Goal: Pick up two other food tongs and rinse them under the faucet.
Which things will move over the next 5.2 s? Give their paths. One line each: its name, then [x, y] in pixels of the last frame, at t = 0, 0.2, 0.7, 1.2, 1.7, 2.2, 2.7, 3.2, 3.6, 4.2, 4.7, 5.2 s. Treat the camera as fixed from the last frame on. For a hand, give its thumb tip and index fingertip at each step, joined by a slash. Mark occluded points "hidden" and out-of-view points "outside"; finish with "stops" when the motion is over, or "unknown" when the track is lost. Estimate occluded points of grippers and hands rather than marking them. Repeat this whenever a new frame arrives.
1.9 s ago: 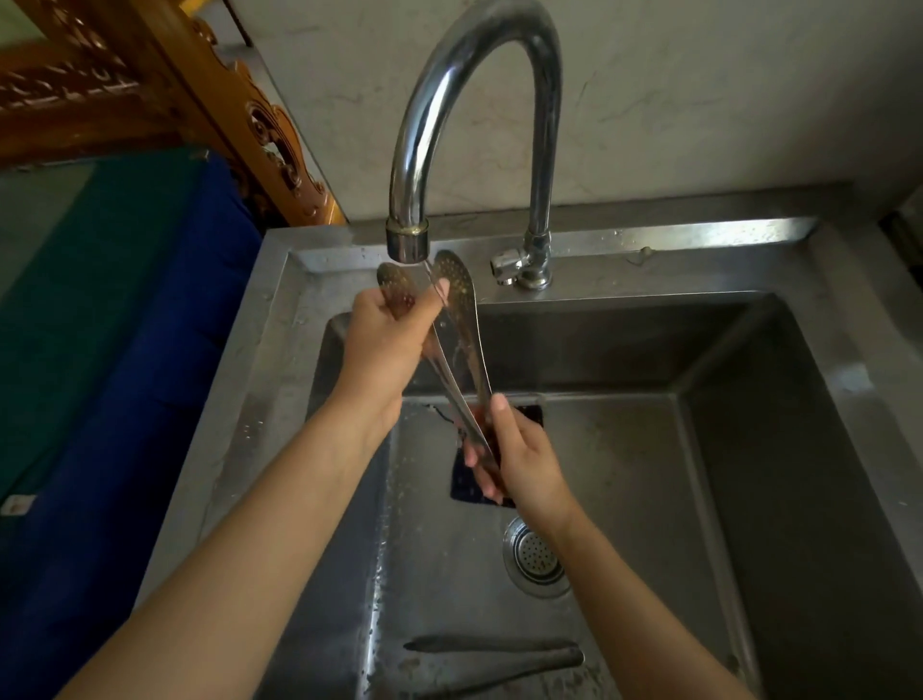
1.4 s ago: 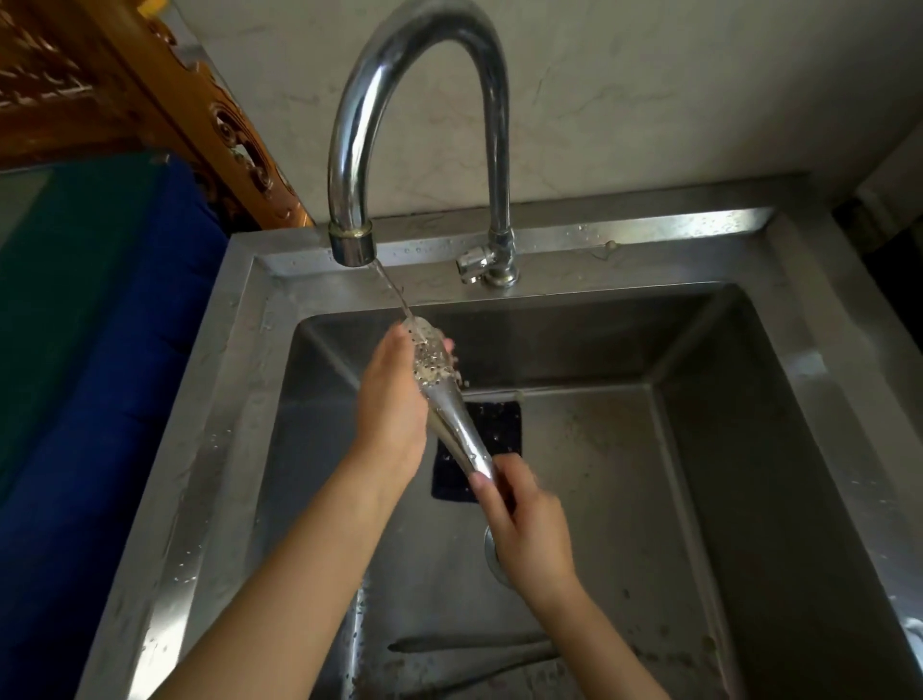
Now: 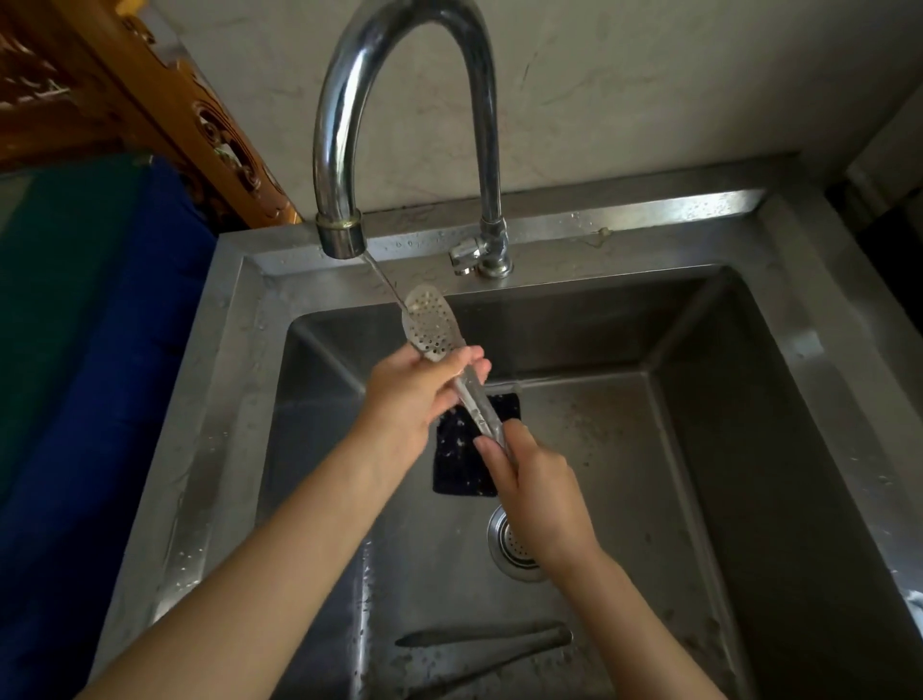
steel tongs with perforated tips: [469, 382] [451, 411] [466, 414] [482, 433] [474, 389] [455, 377] [426, 439] [386, 396] [399, 374] [492, 351] [437, 311] [415, 293]
left hand: [467, 354]/[466, 342] [418, 310]/[424, 311] [405, 308]/[438, 315] [393, 314]/[441, 306] [457, 301]/[461, 292] [403, 293]/[415, 303] [359, 296]/[396, 317] [285, 257]/[339, 264] [322, 263]/[356, 260] [431, 272]/[455, 259] [372, 252]/[379, 222] [365, 247]/[348, 213]
right hand: [477, 439]/[500, 463] [468, 465]/[492, 496] [482, 484]/[501, 510] [492, 496]/[494, 534] [479, 448]/[489, 470] [467, 438]/[473, 455] [434, 404]/[421, 428] [407, 352]/[383, 392] [430, 336]/[411, 368] [506, 346]/[512, 337] [455, 305]/[455, 296] [443, 274]/[445, 261]

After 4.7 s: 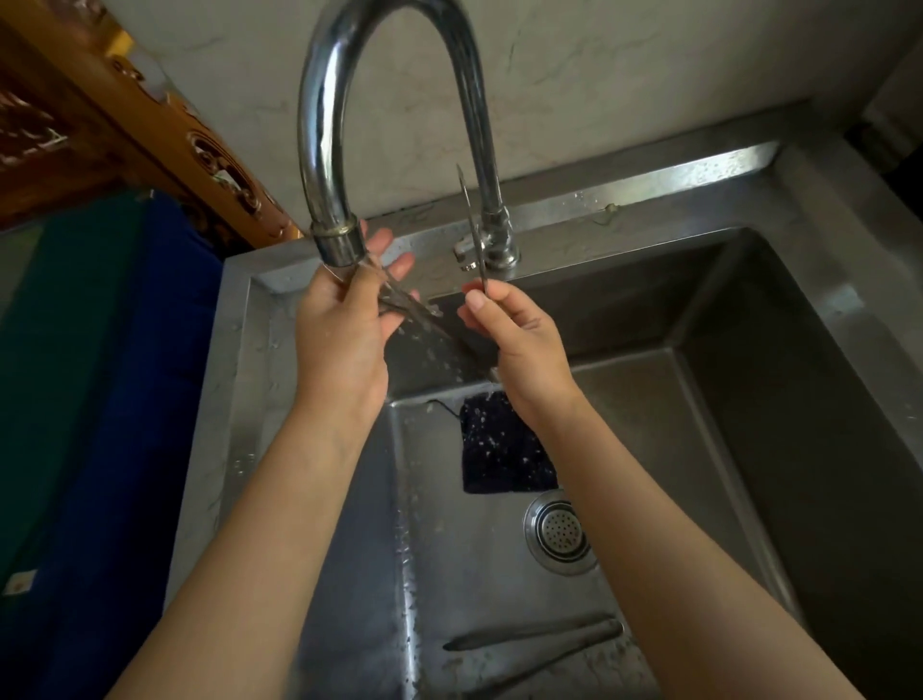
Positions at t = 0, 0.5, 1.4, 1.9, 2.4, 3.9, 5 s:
steel tongs with perforated tips: [447, 310] [423, 294] [437, 338] [478, 372] [465, 362] [433, 405] [447, 408]
steel tongs with perforated tips: [534, 645] [534, 645] [534, 645] [534, 645] [534, 645] [448, 382] [472, 398]
left hand: [374, 257]/[379, 226] [367, 254]/[347, 221] [386, 261]/[388, 270] [420, 283]/[485, 321] [453, 292]/[472, 282] [364, 302]/[416, 302] [404, 289]/[422, 270]
right hand: [466, 301]/[464, 293] [450, 272]/[450, 258] [468, 378]/[474, 413] [512, 439]/[502, 485] [571, 659]/[556, 607] [480, 431]/[486, 421] [484, 392]/[485, 363]

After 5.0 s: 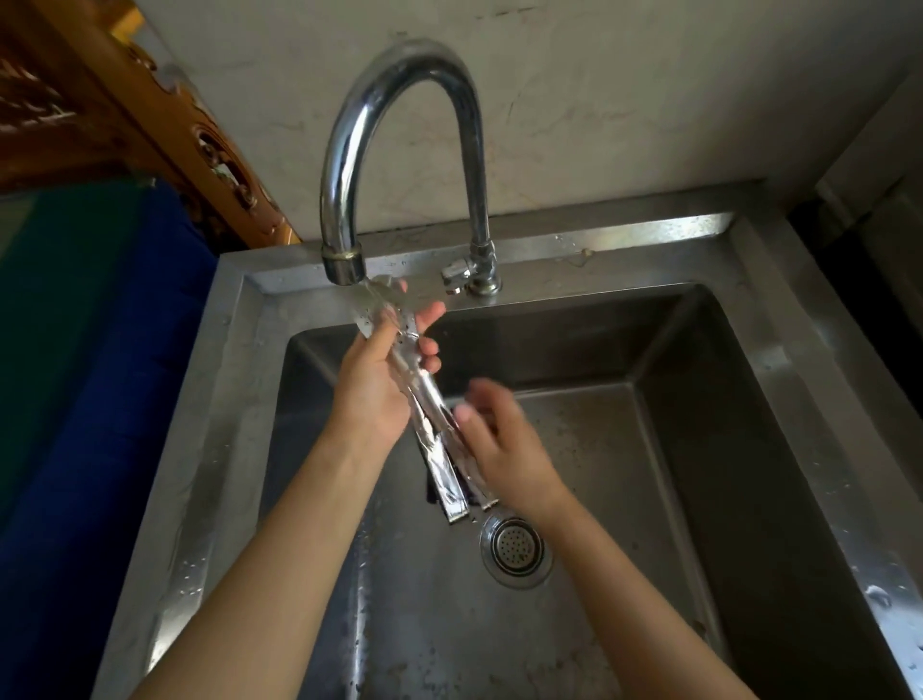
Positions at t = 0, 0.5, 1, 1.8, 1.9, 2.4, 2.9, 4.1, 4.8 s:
steel tongs with perforated tips: [421, 419] [417, 437] [412, 456] [409, 454] [420, 452] [412, 430] [428, 433] [382, 326] [398, 387]
steel tongs with perforated tips: [444, 411] [441, 434] [437, 460] [421, 469] [433, 459] [429, 434] [438, 391] [419, 319] [423, 420]
left hand: [393, 306]/[411, 290] [356, 307]/[416, 283] [385, 315]/[426, 300] [370, 322]/[418, 327] [388, 331]/[434, 325] [397, 302]/[414, 316] [423, 318]/[420, 312] [432, 304]/[422, 307] [405, 330]/[412, 377]
right hand: [456, 407]/[459, 380] [371, 321]/[383, 280] [405, 292]/[413, 270] [413, 301]/[396, 328] [426, 289]/[411, 314] [413, 332]/[400, 314] [430, 349]/[409, 340] [415, 363]/[414, 398] [445, 364]/[450, 368]

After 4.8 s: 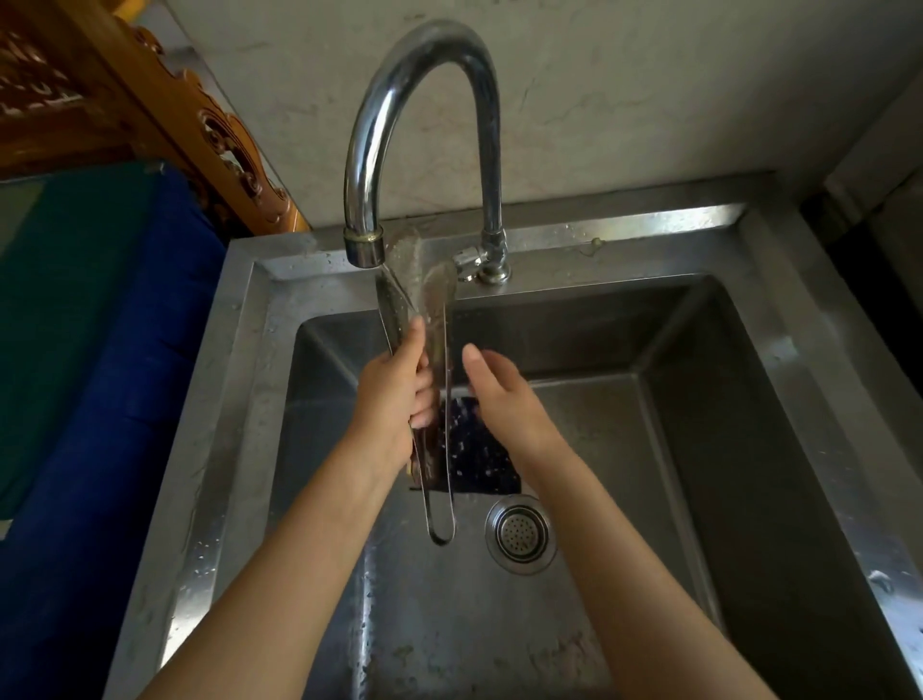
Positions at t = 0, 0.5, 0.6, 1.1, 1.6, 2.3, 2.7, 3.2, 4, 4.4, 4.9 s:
steel tongs with perforated tips: [411, 372] [399, 398] [444, 397] [432, 406] [437, 395] [431, 410] [461, 421] [435, 433] [423, 443] [440, 394] [431, 324]
steel tongs with perforated tips: [437, 404] [427, 412] [424, 405] [448, 387] [467, 406] [467, 423] [517, 455] [459, 435] [444, 432] [461, 389] [439, 321]
left hand: [418, 316]/[425, 362] [404, 324]/[426, 356] [396, 329]/[412, 343] [411, 313]/[435, 313] [415, 276]/[419, 270] [426, 291]/[437, 303] [467, 346]/[466, 328] [413, 345]/[438, 339] [410, 328]/[427, 328] [426, 285]/[429, 296] [425, 273]/[445, 266]
right hand: [458, 351]/[460, 356] [408, 348]/[421, 347] [409, 352]/[416, 344] [434, 329]/[433, 363] [433, 259]/[443, 283] [459, 286]/[454, 314] [511, 328]/[510, 364] [449, 310]/[436, 325] [406, 305]/[408, 327] [439, 400]/[432, 362] [434, 387]/[446, 416]

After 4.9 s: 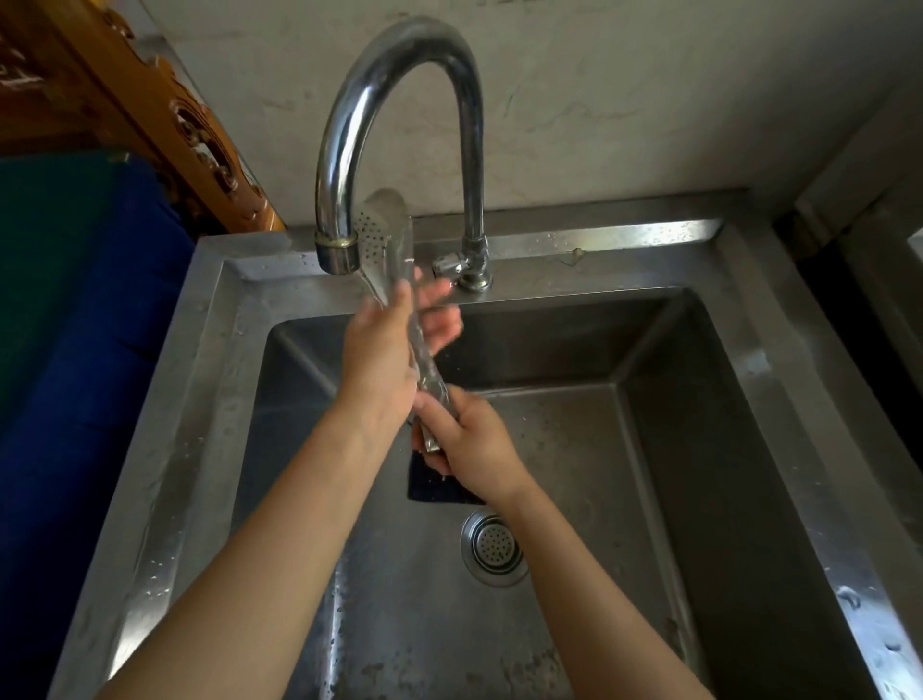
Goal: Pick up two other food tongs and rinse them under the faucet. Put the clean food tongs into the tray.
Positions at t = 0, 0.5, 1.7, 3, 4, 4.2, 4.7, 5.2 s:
steel tongs with perforated tips: [408, 332] [408, 326] [384, 337] [451, 523] [312, 551] [213, 580] outside hidden
steel tongs with perforated tips: [417, 329] [417, 322] [402, 329] [459, 525] [459, 412] [366, 373] outside outside
left hand: [403, 279]/[424, 272] [387, 264]/[430, 293] [358, 277]/[403, 323] [463, 529]/[470, 523] [323, 524]/[307, 543] [227, 573]/[218, 579] outside unknown
right hand: [410, 397]/[422, 427] [454, 374]/[437, 414] [444, 267]/[435, 305] [455, 548]/[451, 548] [502, 422]/[467, 405] [430, 385]/[393, 376] outside outside

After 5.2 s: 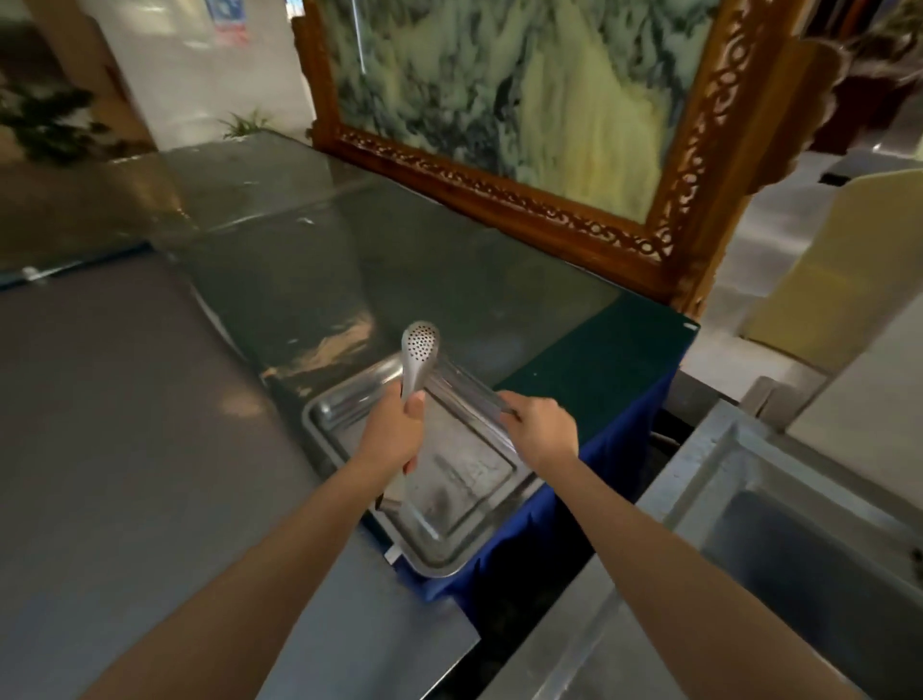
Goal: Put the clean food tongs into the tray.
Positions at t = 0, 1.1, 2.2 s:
steel tongs with perforated tips: [408, 414] [396, 423] [398, 485]
steel tongs with perforated tips: [498, 406] [460, 436] [429, 465]
left hand: [417, 388]/[416, 392] [400, 402]/[408, 412] [366, 476]/[368, 464]
right hand: [504, 409]/[493, 396] [466, 446]/[481, 425] [427, 492]/[445, 483]

